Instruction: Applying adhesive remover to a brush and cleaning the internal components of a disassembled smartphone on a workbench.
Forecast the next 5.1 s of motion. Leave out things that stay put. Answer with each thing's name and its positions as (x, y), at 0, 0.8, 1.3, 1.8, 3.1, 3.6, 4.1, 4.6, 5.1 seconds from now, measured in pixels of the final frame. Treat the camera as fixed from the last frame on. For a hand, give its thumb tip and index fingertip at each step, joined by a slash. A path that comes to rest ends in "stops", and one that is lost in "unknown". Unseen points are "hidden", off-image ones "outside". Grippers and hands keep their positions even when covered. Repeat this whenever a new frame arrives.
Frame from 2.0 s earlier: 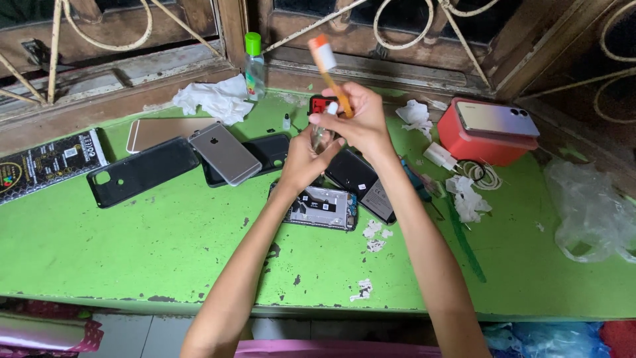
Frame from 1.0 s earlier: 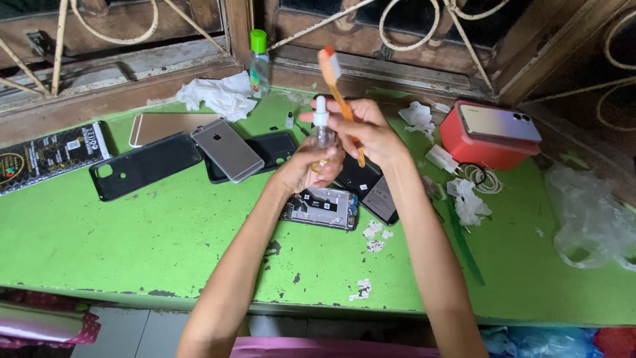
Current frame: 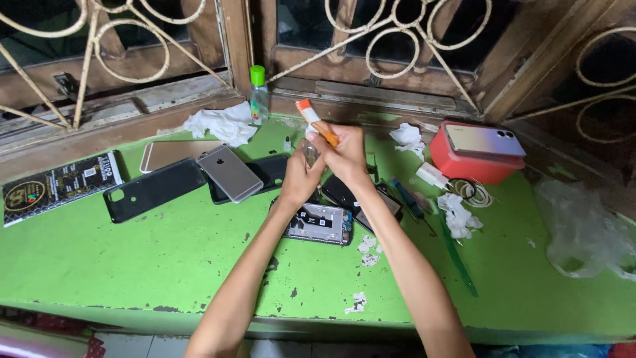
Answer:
orange toothbrush: (323, 129) (370, 175) (347, 190) (347, 188) (343, 193) (339, 197) (340, 191) (347, 181) (356, 175)
clear dropper bottle with white cap: (310, 150) (276, 123) (278, 111) (283, 108) (287, 112) stops
tiny vial with black cap: (287, 144) (287, 144) (287, 144) (287, 144) (287, 144) (290, 129) (295, 130) (300, 131) (305, 133)
left hand: (326, 150)/(320, 156) (296, 121)/(271, 121) (286, 124)/(271, 111) (289, 119)/(275, 113) (289, 140)/(276, 131) (289, 138)/(286, 127) (295, 141)/(293, 134) (312, 157)/(308, 141) (312, 245)/(314, 206)
right hand: (310, 133)/(308, 131) (376, 192)/(370, 179) (357, 207)/(352, 196) (357, 205)/(353, 195) (356, 208)/(350, 199) (353, 213)/(346, 203) (353, 206)/(348, 197) (358, 199)/(354, 194) (362, 195)/(360, 193)

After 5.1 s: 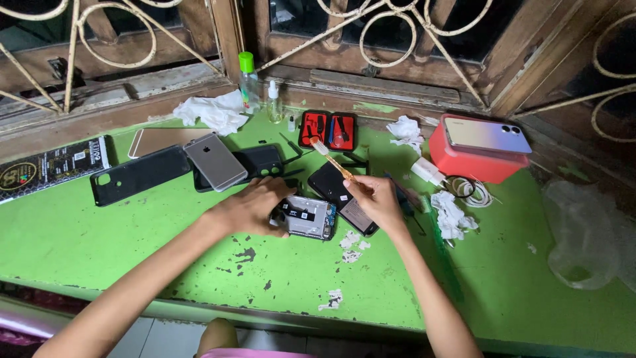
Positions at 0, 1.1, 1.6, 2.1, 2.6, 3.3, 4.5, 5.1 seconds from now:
orange toothbrush: (340, 168) (344, 165) (389, 152) (379, 153) (373, 155) (358, 166) (351, 165) (350, 165)
disassembled smartphone with exposed circuit board: (296, 216) (307, 210) (330, 183) (319, 174) (316, 173) (297, 157) (306, 163) (311, 168)
left hand: (287, 237)/(292, 198) (310, 212)/(304, 200) (333, 178)/(308, 168) (336, 181)/(324, 169) (324, 169)/(316, 160) (299, 146)/(291, 145) (306, 152)/(299, 151) (310, 157)/(303, 155)
right hand: (346, 188)/(344, 187) (336, 201)/(337, 195) (362, 177)/(365, 173) (354, 176)/(356, 172) (351, 177)/(354, 173) (376, 176)/(366, 165) (365, 177)/(357, 169) (363, 175)/(356, 168)

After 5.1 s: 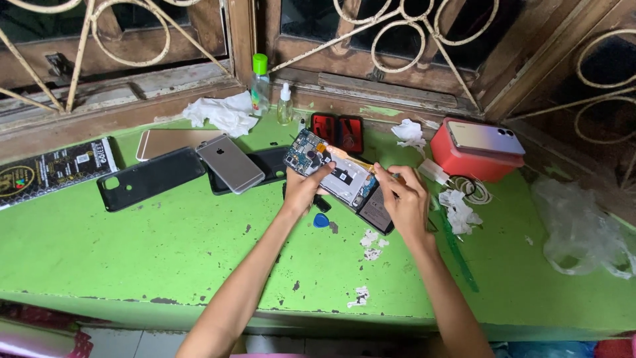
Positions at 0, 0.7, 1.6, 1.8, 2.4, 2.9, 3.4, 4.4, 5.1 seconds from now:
orange toothbrush: (369, 167) (366, 165) (375, 164) (364, 165) (341, 173) (336, 175) (333, 184) (348, 181) (354, 185)
disassembled smartphone with exposed circuit board: (331, 170) (321, 164) (307, 156) (304, 155) (295, 156) (292, 154) (281, 152) (300, 154) (295, 152)
left hand: (332, 159)/(323, 157) (326, 153)/(313, 146) (311, 156)/(301, 156) (305, 144)/(295, 147) (307, 152)/(294, 147) (302, 153)/(287, 146) (293, 158)/(281, 153) (311, 149)/(298, 148) (299, 148)/(289, 149)
right hand: (381, 176)/(375, 169) (382, 175)/(376, 169) (388, 173)/(386, 165) (377, 179)/(374, 171) (342, 197)/(343, 184) (339, 200)/(340, 190) (337, 207)/(336, 198) (364, 192)/(351, 182) (369, 196)/(357, 188)

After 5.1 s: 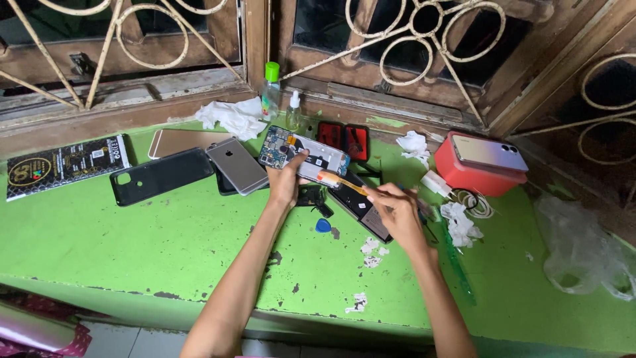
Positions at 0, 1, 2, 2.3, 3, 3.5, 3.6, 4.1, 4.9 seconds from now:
orange toothbrush: (361, 191) (358, 193) (345, 190) (348, 190) (346, 188) (352, 187) (350, 189) stops
disassembled smartphone with exposed circuit board: (304, 157) (316, 162) (331, 165) (332, 164) (330, 163) (327, 163) stops
left hand: (308, 154)/(298, 154) (320, 151)/(309, 152) (285, 143)/(319, 151) (283, 144)/(317, 152) (283, 142)/(316, 150) (279, 139)/(316, 145) (279, 142)/(313, 148) (276, 141)/(313, 147) (274, 138)/(312, 143)
right hand: (374, 203)/(363, 195) (372, 203)/(361, 197) (360, 201)/(350, 192) (364, 200)/(353, 193) (360, 203)/(351, 197) (366, 200)/(358, 197) (362, 203)/(353, 199) stops

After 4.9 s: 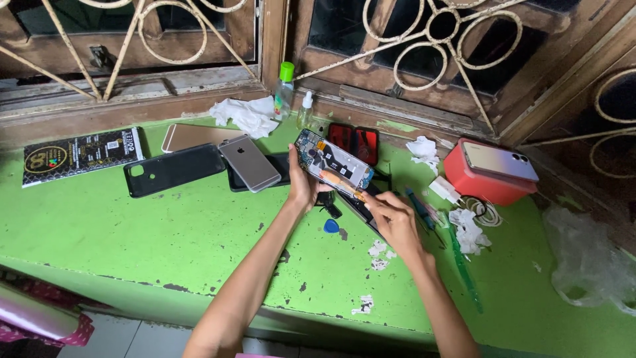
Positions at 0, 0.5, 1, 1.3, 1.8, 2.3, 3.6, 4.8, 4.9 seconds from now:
orange toothbrush: (359, 195) (361, 194) (361, 192) (367, 194) (373, 188) (392, 202) (362, 195) (365, 199) (370, 198)
disassembled smartphone with exposed circuit board: (333, 163) (334, 162) (335, 163) (335, 164) (336, 167) (348, 178) (335, 164) (326, 161) (326, 162)
left hand: (286, 137)/(322, 144) (288, 138)/(322, 145) (289, 138)/(323, 145) (287, 137)/(323, 145) (293, 136)/(330, 147) (310, 142)/(345, 158) (319, 145)/(323, 154) (335, 161)/(325, 157) (334, 161)/(324, 157)
right hand: (369, 207)/(361, 201) (373, 207)/(365, 201) (373, 204)/(366, 196) (378, 204)/(372, 197) (385, 202)/(379, 193) (387, 198)/(387, 203) (368, 207)/(364, 201) (371, 211)/(366, 202) (375, 208)/(369, 199)

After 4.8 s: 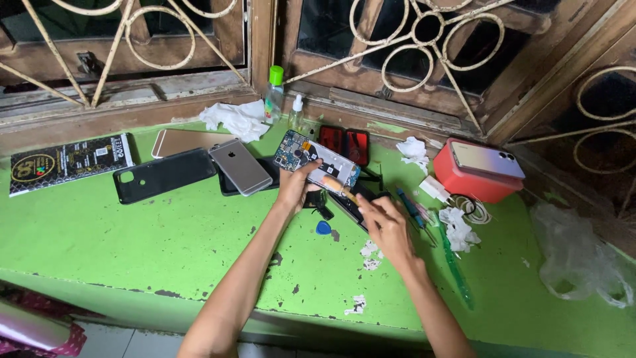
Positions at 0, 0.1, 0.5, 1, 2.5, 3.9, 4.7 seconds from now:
orange toothbrush: (356, 200) (361, 199) (362, 201) (381, 194) (379, 208) (377, 194) (374, 196)
disassembled smartphone with exposed circuit board: (317, 163) (316, 164) (316, 163) (323, 176) (329, 187) (326, 168) (333, 175)
left hand: (325, 163)/(316, 159) (325, 163)/(315, 159) (325, 163)/(314, 159) (329, 176)/(323, 173) (324, 184)/(320, 176) (339, 173)/(329, 162) (344, 176)/(334, 165)
right hand: (363, 211)/(357, 203) (367, 209)/(360, 200) (369, 211)/(363, 203) (396, 203)/(382, 189) (381, 211)/(378, 205) (382, 206)/(382, 196) (378, 206)/(376, 196)

